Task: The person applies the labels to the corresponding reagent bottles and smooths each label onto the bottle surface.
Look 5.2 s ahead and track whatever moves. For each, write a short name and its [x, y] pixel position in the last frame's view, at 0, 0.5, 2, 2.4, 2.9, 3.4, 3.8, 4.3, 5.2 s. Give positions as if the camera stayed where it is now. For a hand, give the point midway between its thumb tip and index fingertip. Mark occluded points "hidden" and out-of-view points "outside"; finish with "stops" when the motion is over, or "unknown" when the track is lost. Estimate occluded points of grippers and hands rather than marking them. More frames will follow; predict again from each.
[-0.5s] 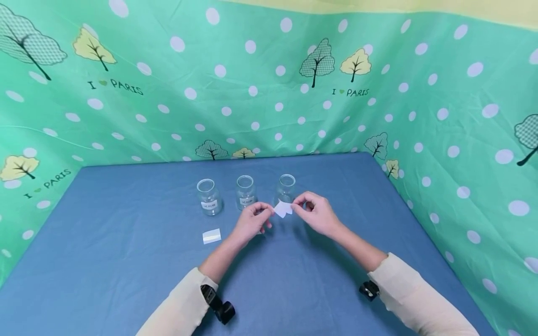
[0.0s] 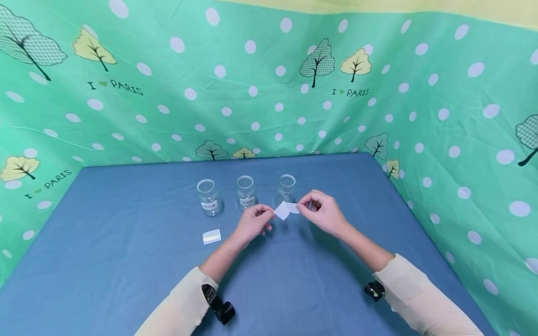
white label backing paper: [282, 212] [284, 213] [295, 223] stops
left hand: [271, 215] [272, 219] [276, 220] [282, 212] [290, 209] [290, 209] [285, 208] stops

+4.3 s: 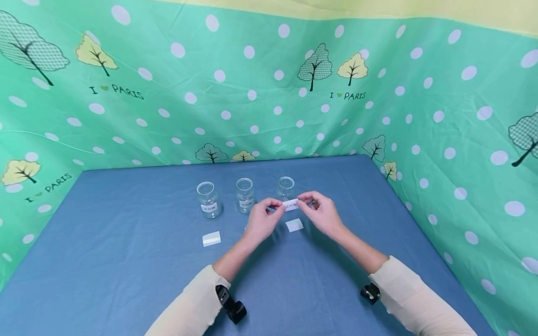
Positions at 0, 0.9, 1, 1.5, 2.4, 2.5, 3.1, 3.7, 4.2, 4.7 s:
left hand: [282, 208] [281, 207] [281, 207] [279, 206] [279, 205] [279, 205] [278, 205] [278, 205] [277, 203] [275, 196]

